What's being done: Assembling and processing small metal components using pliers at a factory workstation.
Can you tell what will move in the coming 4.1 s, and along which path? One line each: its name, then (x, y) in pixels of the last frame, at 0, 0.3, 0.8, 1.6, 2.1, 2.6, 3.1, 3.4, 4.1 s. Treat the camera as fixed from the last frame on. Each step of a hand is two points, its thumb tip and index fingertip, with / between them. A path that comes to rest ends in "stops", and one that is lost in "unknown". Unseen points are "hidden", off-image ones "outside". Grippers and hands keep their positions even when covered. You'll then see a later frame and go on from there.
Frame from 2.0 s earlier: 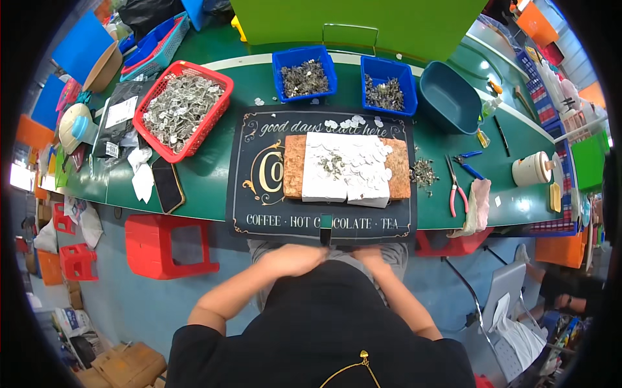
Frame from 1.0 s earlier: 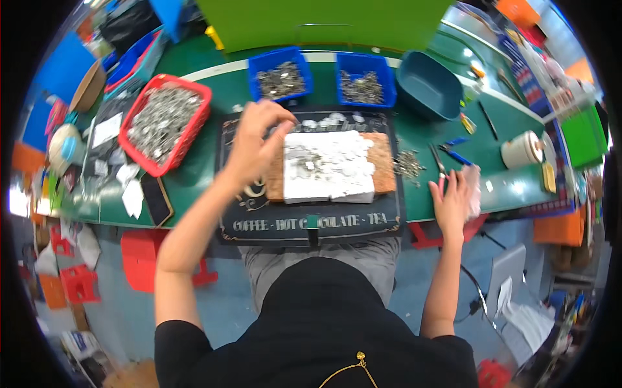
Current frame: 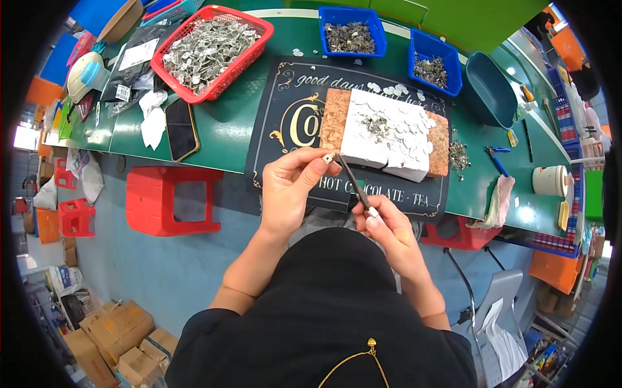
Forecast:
pink-handled pliers: (366, 204) (367, 207) (368, 203) (361, 212) (361, 194) (287, 210) (459, 174) (489, 182) (478, 175)
small metal clip: (328, 158) (332, 161) (335, 162) (332, 174) hidden hidden hidden hidden hidden
left hand: (323, 161)/(332, 149) (327, 166)/(335, 153) (331, 167)/(337, 157) (324, 177)/(339, 168) (312, 151)/(319, 145) (305, 121)/(303, 107) (324, 233)/(332, 236) (357, 247)/(365, 242) (365, 259)/(372, 255)
right hand: (366, 220)/(356, 212) (368, 223)/(358, 217) (372, 217)/(359, 216) (363, 222)/(355, 217) (361, 207)/(361, 195) (295, 231)/(274, 214) (459, 187)/(447, 170) (481, 184)/(487, 175) (470, 177)/(478, 169)

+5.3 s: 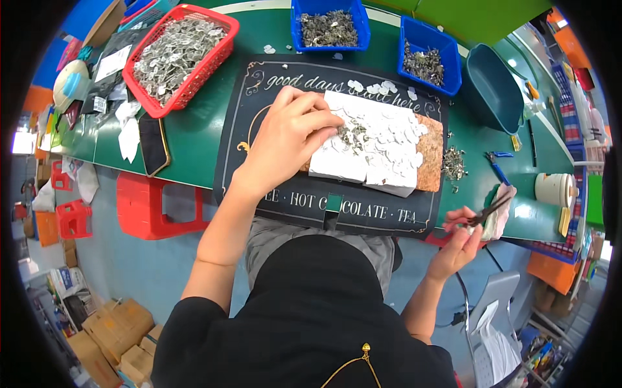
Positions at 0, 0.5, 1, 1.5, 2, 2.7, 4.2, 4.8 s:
pink-handled pliers: (475, 220) (400, 208) (366, 206) (355, 212) (361, 215) (362, 224) (358, 215) (370, 215)
small metal clip: hidden (342, 130) (304, 146) (305, 166) (308, 178) (309, 190) hidden hidden
left hand: (329, 130)/(341, 119) (328, 131)/(333, 122) (294, 149)/(299, 141) (291, 161)/(305, 159) (296, 163)/(311, 169) (300, 174)/(312, 185) (289, 161)/(288, 151) (320, 153)/(323, 144)
right hand: (467, 227)/(468, 209) (382, 220)/(386, 194) (358, 224)/(355, 208) (352, 226)/(350, 209) (360, 231)/(356, 216) (360, 241)/(355, 233) (346, 238)/(350, 216) (364, 231)/(362, 213)

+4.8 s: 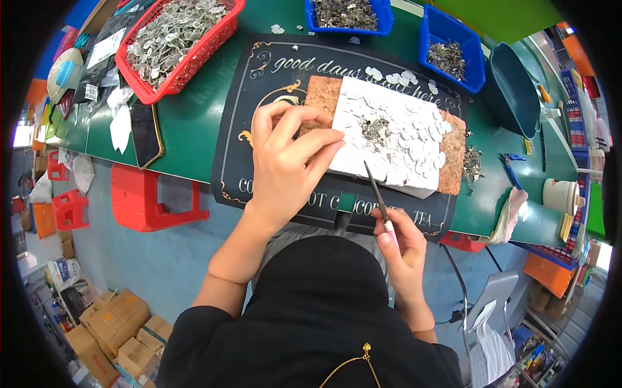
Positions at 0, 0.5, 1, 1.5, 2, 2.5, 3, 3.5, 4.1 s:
pink-handled pliers: (385, 216) (377, 217) (370, 224) (366, 228) (363, 236) (358, 225) (388, 219) (394, 205) (351, 205)
small metal clip: (344, 141) (347, 168) (344, 177) (347, 192) (341, 201) (340, 195) hidden hidden hidden
small metal clip: hidden hidden hidden hidden hidden hidden hidden (345, 134) (305, 157)
left hand: (334, 146)/(338, 137) (335, 172)/(337, 166) (339, 182)/(333, 174) (342, 188)/(339, 175) (334, 207)/(333, 198) (334, 198)/(332, 190) (302, 123)/(301, 109) (335, 140)/(334, 133) (299, 163)/(288, 157)
right hand: (379, 234)/(376, 213) (368, 229)/(376, 210) (361, 235)/(369, 218) (363, 243)/(356, 234) (366, 247)/(346, 243) (359, 234)/(358, 221) (386, 244)/(377, 208) (395, 223)/(388, 201) (352, 223)/(346, 206)

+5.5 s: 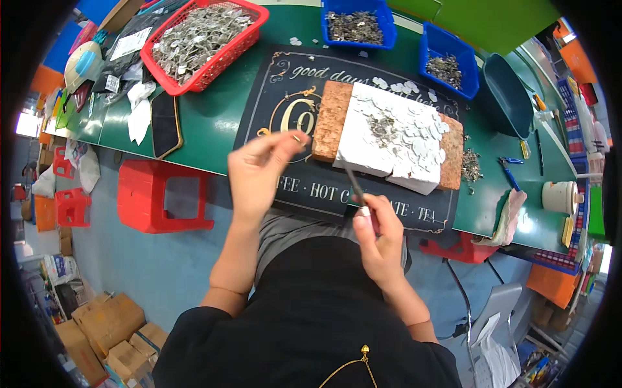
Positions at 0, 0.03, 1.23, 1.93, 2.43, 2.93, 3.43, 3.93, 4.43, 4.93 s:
pink-handled pliers: (363, 204) (370, 205) (416, 200) (384, 209) (382, 209) (378, 210) (371, 213) (365, 210) (377, 207) (399, 203)
small metal clip: (299, 140) (295, 128) hidden hidden hidden hidden hidden hidden hidden hidden
small metal clip: hidden hidden (370, 117) (349, 154) (343, 159) (344, 160) (338, 162) (342, 166) hidden hidden
left hand: (301, 147)/(306, 141) (295, 137)/(299, 130) (359, 114)/(365, 106) (340, 148)/(349, 145) (336, 155)/(346, 153) (336, 158)/(353, 151) (329, 162)/(350, 152) (332, 161)/(347, 155) (289, 115)/(293, 104) (347, 129)/(349, 122)
right hand: (356, 219)/(361, 200) (362, 221)/(365, 200) (418, 222)/(402, 192) (375, 230)/(380, 203) (378, 230)/(376, 206) (376, 226)/(365, 211) (368, 229)/(355, 216) (364, 223)/(361, 207) (368, 221)/(378, 199) (390, 219)/(397, 198)

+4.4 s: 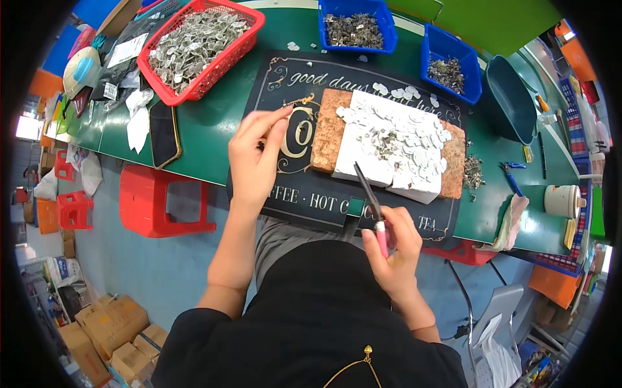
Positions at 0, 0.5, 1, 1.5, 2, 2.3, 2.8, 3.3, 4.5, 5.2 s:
pink-handled pliers: (377, 216) (399, 213) (375, 213) (372, 218) (370, 220) (367, 221) (358, 218) (410, 215) (370, 211) (370, 212)
small metal clip: hidden (353, 130) (340, 167) (339, 173) (338, 174) (335, 173) (333, 172) hidden hidden hidden
small metal clip: hidden hidden hidden hidden hidden hidden hidden (374, 133) (338, 158) (340, 158)
left hand: (287, 124)/(291, 112) (347, 138)/(348, 131) (323, 160)/(338, 163) (326, 174)/(350, 161) (324, 172)/(351, 165) (324, 174)/(347, 167) (323, 169)/(332, 163) (363, 138)/(364, 128) (323, 157)/(333, 149) (322, 157)/(333, 149)
right hand: (368, 231)/(378, 209) (390, 228)/(397, 207) (370, 229)/(371, 207) (373, 234)/(355, 225) (375, 236)/(353, 227) (370, 237)/(352, 228) (357, 235)/(358, 216) (398, 230)/(404, 210) (362, 228)/(355, 210) (363, 228)/(356, 212)

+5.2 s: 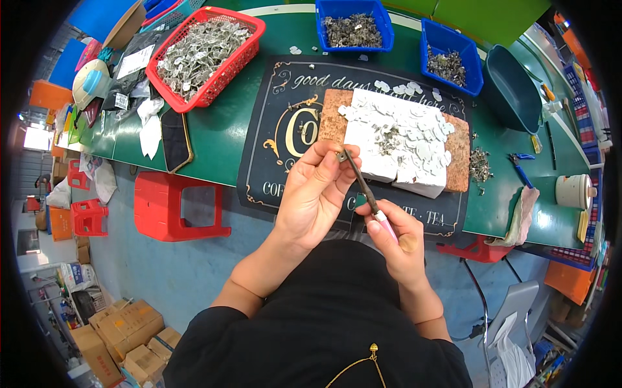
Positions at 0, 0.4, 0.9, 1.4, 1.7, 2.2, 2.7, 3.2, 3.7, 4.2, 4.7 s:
pink-handled pliers: (375, 208) (374, 213) (364, 207) (411, 206) (423, 203) (413, 152) (391, 118) (398, 108) (396, 105) (394, 101) (391, 112)
left hand: (325, 155)/(335, 147) (324, 169)/(349, 155) (329, 165)/(343, 156) (317, 120)/(322, 106) (370, 125)/(375, 117) (363, 127)/(364, 112) (356, 128)/(356, 120) (360, 130)/(355, 129) (357, 108)/(353, 125) (357, 114)/(350, 128) (357, 119)/(353, 135)
right hand: (369, 223)/(362, 208) (373, 228)/(357, 223) (362, 220)/(366, 201) (400, 221)/(411, 201) (410, 219)/(420, 199) (386, 181)/(401, 147) (366, 140)/(379, 115) (367, 141)/(376, 112) (366, 136)/(373, 105) (363, 135)/(370, 104) (370, 136)/(374, 105)

